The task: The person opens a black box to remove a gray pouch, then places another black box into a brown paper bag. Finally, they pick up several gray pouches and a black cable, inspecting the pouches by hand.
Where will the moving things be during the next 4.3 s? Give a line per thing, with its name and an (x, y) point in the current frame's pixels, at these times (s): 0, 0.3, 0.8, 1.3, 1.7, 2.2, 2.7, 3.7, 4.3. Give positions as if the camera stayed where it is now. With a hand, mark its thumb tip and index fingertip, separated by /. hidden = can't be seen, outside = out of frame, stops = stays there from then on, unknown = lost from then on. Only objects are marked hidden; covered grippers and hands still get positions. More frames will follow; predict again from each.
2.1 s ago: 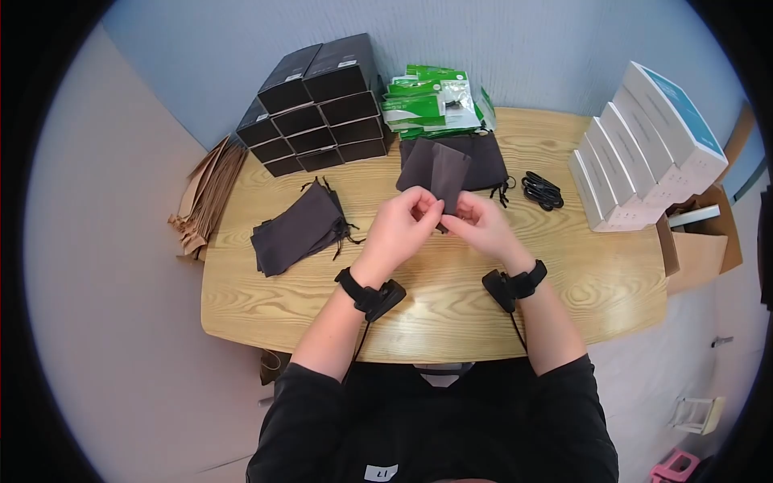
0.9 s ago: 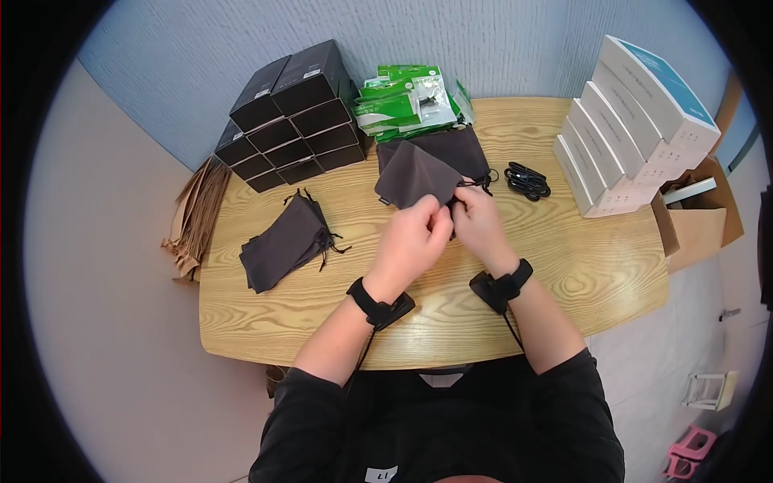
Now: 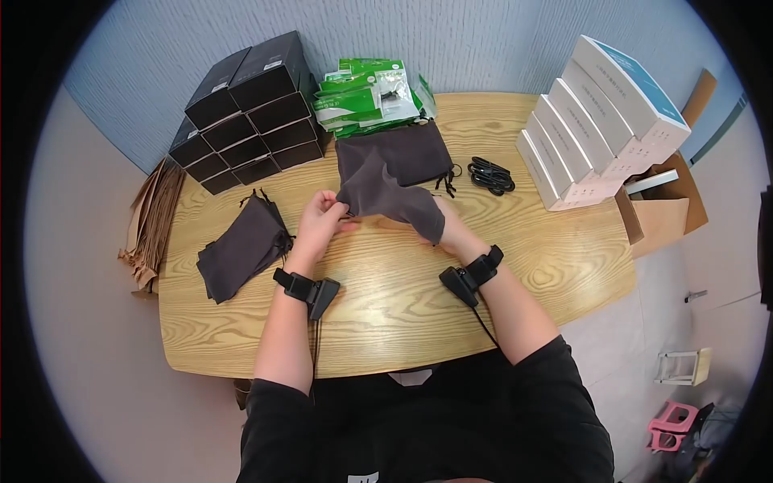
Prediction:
gray drawstring pouch: (389, 197) (391, 208) (391, 199) (398, 213) (393, 193) (358, 178) (358, 178) (248, 246) (210, 230)
coiled black cable: hidden hidden hidden hidden hidden (494, 152) (488, 173) stops
left hand: (344, 198)/(342, 196) (361, 210)/(369, 208) (359, 201)/(368, 200) (373, 215)/(378, 218) (344, 192)/(353, 190) (316, 183)/(326, 181) (315, 181)/(324, 178) (269, 271)/(257, 244) (208, 243)/(203, 232)
right hand: (402, 214)/(396, 209) (398, 222)/(387, 206) (401, 210)/(394, 198) (404, 224)/(395, 217) (418, 188)/(413, 184) (501, 148)/(505, 148) (506, 162)/(512, 162) (498, 155)/(501, 154) (496, 155)/(498, 154)

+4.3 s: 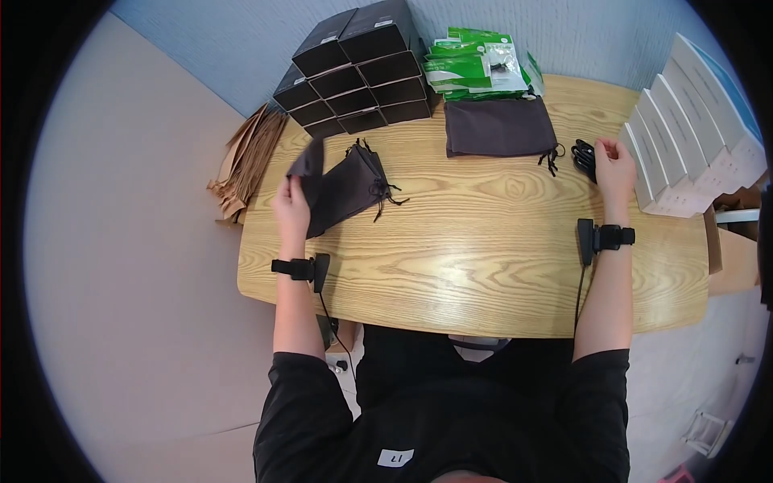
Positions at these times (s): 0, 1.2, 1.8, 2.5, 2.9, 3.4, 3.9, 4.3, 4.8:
gray drawstring pouch: (309, 167) (342, 180) (342, 180) (342, 180) (342, 180) (342, 180) (342, 180) hidden hidden
gray drawstring pouch: (499, 128) (495, 123) (482, 151) (486, 159) (492, 164) (493, 171) (440, 111) (341, 159) (347, 163)
coiled black cable: hidden hidden hidden hidden hidden hidden (568, 129) (591, 155) (580, 149)
left hand: (305, 179)/(302, 169) (458, 145)/(447, 144) (442, 152)/(434, 157) (452, 155)/(453, 169) (461, 159)/(461, 169) (484, 179)/(485, 178) (417, 130)/(418, 125) (295, 167)/(306, 167) (353, 159)/(339, 150)
right hand: (599, 141)/(601, 141) (536, 153)/(544, 140) (529, 182)/(522, 173) (517, 172)/(512, 162) (518, 183)/(511, 168) (518, 175)/(509, 167) (576, 137)/(571, 135) (613, 151)/(618, 151) (587, 141)/(590, 137)

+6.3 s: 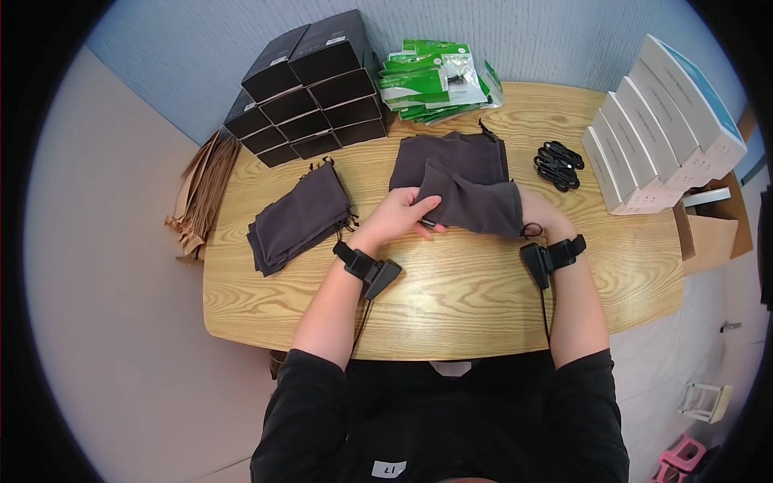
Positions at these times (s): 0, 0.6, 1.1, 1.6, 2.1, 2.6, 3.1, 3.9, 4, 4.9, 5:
gray drawstring pouch: (471, 202) (465, 188) (464, 181) (472, 190) (427, 163) (383, 142) (295, 214) stops
gray drawstring pouch: (453, 152) (453, 152) (453, 152) (453, 152) (453, 152) (453, 152) (453, 152) (443, 165) (439, 164) (452, 193) (451, 196)
coiled black cable: hidden hidden hidden hidden (553, 147) (553, 162) stops
left hand: (440, 198)/(442, 207) (432, 183)/(435, 200) (425, 181)/(427, 198) (451, 196)/(449, 207) (383, 163)/(397, 157) (334, 153)/(356, 143) (246, 239)/(232, 229) (456, 192)/(455, 199) (454, 194)/(451, 202) (411, 183)/(390, 183) (411, 189)/(391, 192)
right hand: (491, 213)/(487, 199) (496, 211)/(487, 214) (498, 204)/(485, 194) (488, 205)/(484, 203) (567, 144)/(567, 150) (570, 148)/(578, 145) (514, 165)/(518, 164) (468, 203)/(465, 196) (468, 204)/(462, 198) (482, 207)/(479, 191) (482, 212)/(480, 190)

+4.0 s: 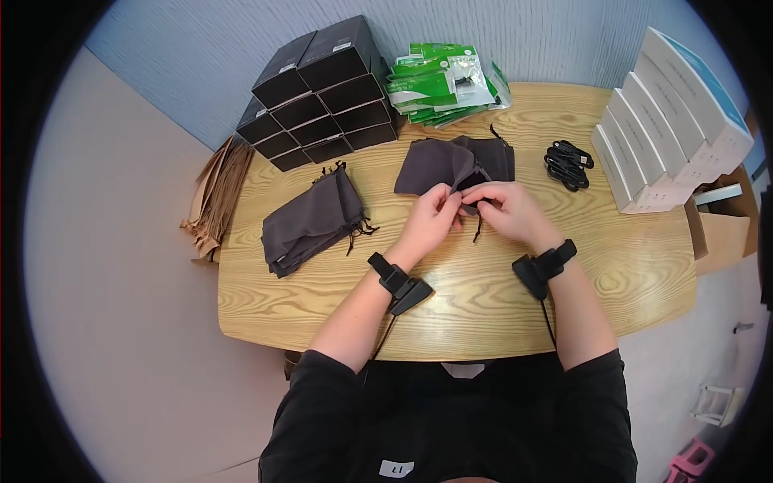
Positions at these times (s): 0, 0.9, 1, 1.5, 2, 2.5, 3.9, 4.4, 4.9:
gray drawstring pouch: (440, 165) (458, 194) (457, 196) (458, 186) (469, 186) (473, 195) (473, 189) (463, 174) (443, 176)
left hand: (462, 195)/(459, 204) (420, 186)/(400, 185) (420, 191)/(401, 195) (426, 182)/(433, 180) (446, 197)/(446, 197) (454, 207)/(457, 205) (448, 194)/(441, 173) (423, 179)/(422, 163) (414, 179)/(398, 168)
right hand: (477, 206)/(470, 199) (491, 208)/(488, 192) (491, 213)/(489, 191) (493, 205)/(487, 191) (494, 193)/(491, 198) (485, 204)/(481, 200) (491, 195)/(485, 179) (498, 186)/(495, 165) (578, 150)/(588, 150)

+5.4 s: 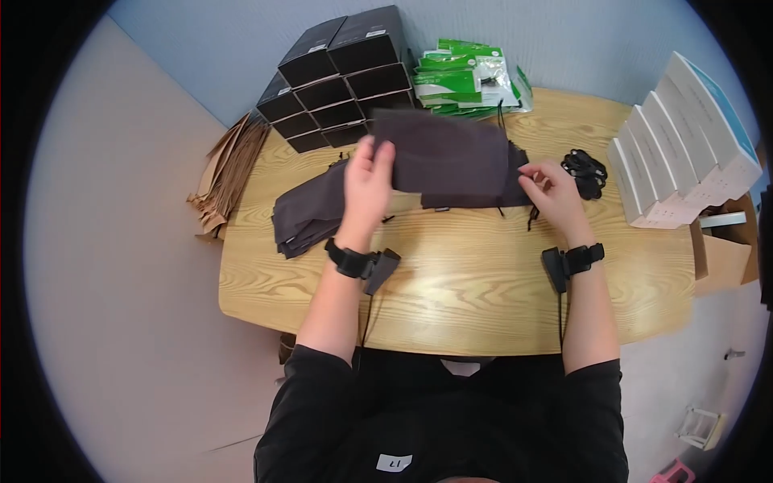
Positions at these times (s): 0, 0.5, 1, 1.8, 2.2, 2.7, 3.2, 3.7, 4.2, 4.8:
gray drawstring pouch: (440, 155) (328, 192) stops
gray drawstring pouch: (512, 175) (477, 176) (488, 174) (485, 190) (475, 192) (477, 182) (487, 185) (488, 199) stops
left hand: (386, 144)/(390, 135) (284, 202)/(265, 190) (472, 186)/(473, 185) (465, 179)/(463, 170) (437, 183)/(418, 181) (426, 154)/(420, 167) (458, 175)/(464, 172) (472, 186)/(468, 185) (472, 187)/(465, 182) (474, 196)/(466, 189)
right hand: (529, 179)/(532, 171) (522, 192)/(530, 172) (527, 181)/(530, 176) (505, 197)/(500, 191) (503, 201)/(500, 189) (506, 199)/(503, 178) (509, 186)/(503, 183) (497, 203)/(493, 200) (500, 198)/(499, 190) (497, 202)/(496, 192)

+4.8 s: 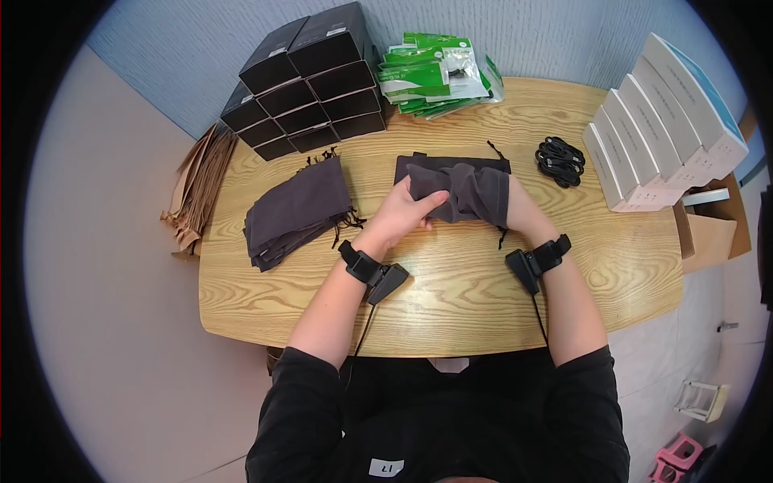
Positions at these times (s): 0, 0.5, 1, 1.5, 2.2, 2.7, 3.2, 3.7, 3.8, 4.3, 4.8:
gray drawstring pouch: (459, 193) (444, 163) (436, 175) (440, 181) (283, 197) (290, 201) stops
gray drawstring pouch: (457, 162) (457, 162) (457, 162) (504, 195) (458, 186) (457, 184) (456, 177) (465, 184) (464, 186) (473, 189) (467, 170)
coiled black cable: hidden (531, 151) (549, 164) stops
left hand: (446, 193)/(438, 186) (411, 163)/(407, 155) (407, 168)/(385, 150) (412, 182)/(388, 165) (242, 215)/(235, 209) (414, 195)/(390, 182) (423, 184)/(415, 185) (434, 192)/(431, 200) (433, 190)/(430, 201) (438, 195)/(433, 208) (426, 181)/(429, 189)
right hand: (471, 197)/(469, 186) (535, 147)/(530, 147) (576, 147)/(589, 152) (510, 186)/(521, 190) (507, 180)/(511, 181) (506, 170)/(500, 167) (488, 191)/(477, 182) (488, 186)/(479, 174) (488, 190)/(479, 178) (490, 192)/(480, 183) (491, 175)/(483, 164)

